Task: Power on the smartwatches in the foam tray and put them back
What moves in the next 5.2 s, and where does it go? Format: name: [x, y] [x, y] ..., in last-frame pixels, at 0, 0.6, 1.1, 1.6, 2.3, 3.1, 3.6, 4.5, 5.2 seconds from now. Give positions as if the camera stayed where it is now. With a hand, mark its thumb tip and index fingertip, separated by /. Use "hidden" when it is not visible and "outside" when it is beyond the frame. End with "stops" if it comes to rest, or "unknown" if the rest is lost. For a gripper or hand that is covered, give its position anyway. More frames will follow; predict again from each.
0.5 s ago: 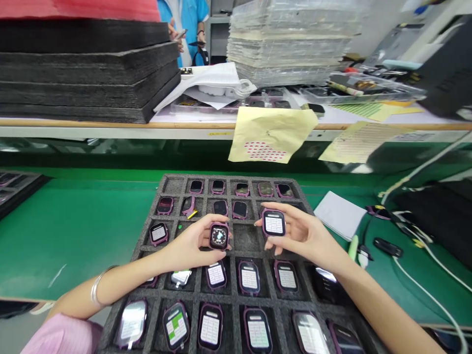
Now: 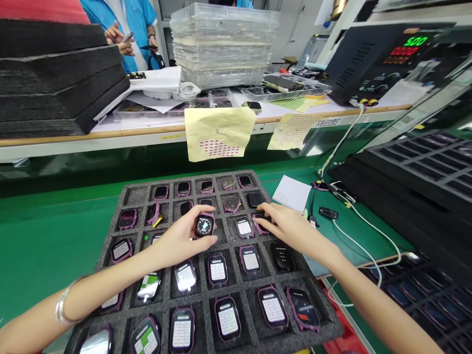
purple smartwatch: [261, 222] [248, 203] [236, 211] [232, 216] [231, 216] [230, 217] [229, 218] [229, 216] [228, 212]
left hand: [216, 238]/[217, 211] [212, 230]/[215, 218] [212, 230]/[212, 219] [206, 230]/[209, 220] [205, 231]/[209, 222] [205, 229]/[208, 218] [208, 230]/[211, 215] [209, 228]/[214, 210] [213, 224]/[214, 212]
right hand: [257, 218]/[255, 214] [243, 195]/[234, 189] [243, 211]/[225, 199] [238, 217]/[223, 202] [236, 217]/[222, 202] [235, 220]/[222, 204] [234, 219]/[220, 205] [230, 222]/[222, 206] [232, 216]/[222, 199]

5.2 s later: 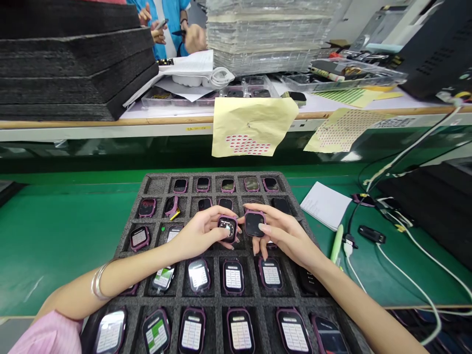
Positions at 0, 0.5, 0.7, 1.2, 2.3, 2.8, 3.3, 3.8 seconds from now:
purple smartwatch: [227, 229] [222, 229] [218, 230] [219, 232] [216, 229] [218, 229] [223, 224] [227, 226]
purple smartwatch: [255, 223] [257, 226] [259, 228] [259, 230] [260, 231] [263, 233] [261, 231] [259, 224]
left hand: [234, 232]/[236, 218] [233, 241]/[237, 218] [232, 238]/[234, 224] [227, 241]/[231, 231] [222, 238]/[227, 229] [225, 237]/[229, 228] [232, 241]/[235, 221] [232, 236]/[241, 216]
right hand: [258, 226]/[246, 204] [262, 226]/[249, 206] [264, 228]/[248, 208] [266, 230]/[249, 210] [264, 234]/[249, 214] [267, 235]/[250, 215] [268, 233]/[249, 210] [258, 232]/[247, 203]

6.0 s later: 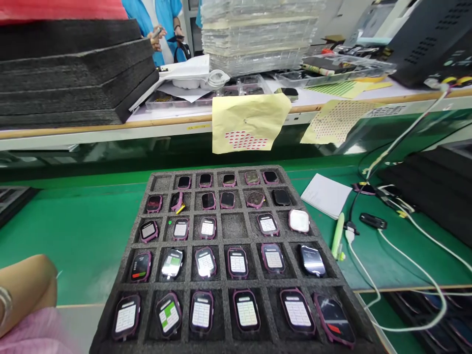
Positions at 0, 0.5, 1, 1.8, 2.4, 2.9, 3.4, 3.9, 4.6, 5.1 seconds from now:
purple smartwatch: hidden hidden [186, 197] [223, 213] [219, 212] [221, 214] stops
black smartwatch: [282, 197] [282, 197] [282, 197] [277, 174] [243, 199] [245, 206] [243, 204] [243, 205] [245, 208] [248, 209]

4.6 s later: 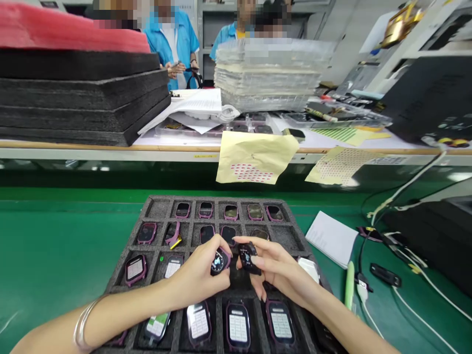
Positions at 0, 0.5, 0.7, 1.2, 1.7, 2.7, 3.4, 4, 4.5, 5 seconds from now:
purple smartwatch: [219, 261] [219, 261] [219, 259] [218, 259] [215, 256] [217, 252] [220, 253] [221, 256] [239, 265] [234, 270]
black smartwatch: [249, 257] [251, 259] [251, 260] [251, 259] [251, 258] [251, 251] [254, 253] [256, 251] [280, 232] hidden
left hand: [228, 268]/[230, 258] [227, 271]/[228, 262] [228, 269]/[229, 260] [224, 268]/[226, 258] [223, 264]/[225, 254] [217, 256]/[230, 240] [224, 258]/[233, 239] [230, 255]/[234, 243] [242, 281]/[252, 255] [236, 236]/[231, 236]
right hand: [250, 257]/[235, 237] [252, 259]/[235, 239] [252, 259]/[235, 239] [251, 258]/[234, 239] [251, 258]/[235, 239] [249, 257]/[240, 234] [254, 243]/[241, 237] [257, 244]/[245, 230] [277, 242]/[271, 220] [255, 238]/[251, 227]

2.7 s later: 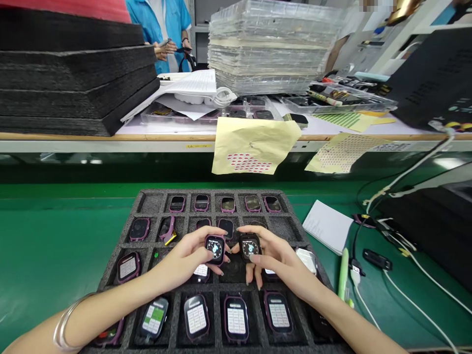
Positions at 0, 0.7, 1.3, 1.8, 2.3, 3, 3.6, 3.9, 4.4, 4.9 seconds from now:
purple smartwatch: [215, 249] [217, 249] [219, 253] [237, 259] [232, 265] stops
black smartwatch: [250, 247] [253, 249] [256, 247] [279, 225] hidden hidden hidden hidden hidden hidden
purple smartwatch: [226, 227] [226, 227] [226, 227] [226, 227] [226, 229] [217, 223] [219, 243] [223, 257] [215, 241] [212, 240]
purple smartwatch with yellow tab: [257, 227] [257, 227] [257, 227] [257, 227] [256, 232] [258, 226] [251, 235] [246, 237] [249, 239] [256, 240]
left hand: [214, 253]/[227, 235] [221, 255]/[230, 235] [228, 252]/[232, 239] [241, 276]/[251, 249] [234, 230]/[229, 230] [229, 211]/[233, 209] [234, 255]/[240, 230] [237, 270]/[247, 240] [230, 251]/[231, 226] [227, 246]/[227, 221]
right hand: [248, 253]/[239, 229] [253, 239]/[240, 232] [257, 241]/[244, 225] [276, 234]/[270, 213] [254, 231]/[249, 221] [256, 214]/[256, 209] [247, 234]/[244, 226] [240, 236]/[236, 229] [244, 235]/[235, 220] [247, 242]/[236, 222]

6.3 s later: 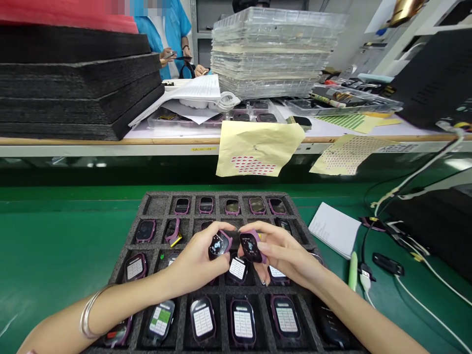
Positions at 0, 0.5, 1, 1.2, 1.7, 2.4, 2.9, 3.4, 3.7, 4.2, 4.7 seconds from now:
purple smartwatch: [219, 245] [218, 243] [217, 240] [217, 240] [216, 239] [221, 239] [222, 235] [223, 242] [224, 241] [216, 235] [216, 239]
purple smartwatch with yellow tab: [251, 246] [254, 245] [254, 243] [254, 243] [257, 243] [254, 242] [253, 237] [256, 238] [256, 237] [252, 234] [256, 245]
left hand: [228, 253]/[238, 232] [226, 253]/[236, 228] [224, 249]/[235, 225] [224, 249]/[235, 226] [224, 247]/[235, 224] [225, 250]/[230, 224] [222, 246]/[229, 225] [232, 240]/[229, 230] [229, 236]/[228, 229] [229, 248]/[227, 224] [228, 246]/[228, 228]
right hand: [256, 243]/[240, 230] [257, 241]/[243, 228] [258, 239]/[244, 226] [258, 238]/[244, 227] [261, 240]/[246, 227] [256, 237]/[243, 227] [257, 226]/[242, 221] [259, 224]/[246, 223] [260, 225]/[245, 219] [257, 233]/[242, 217] [262, 250]/[240, 224]

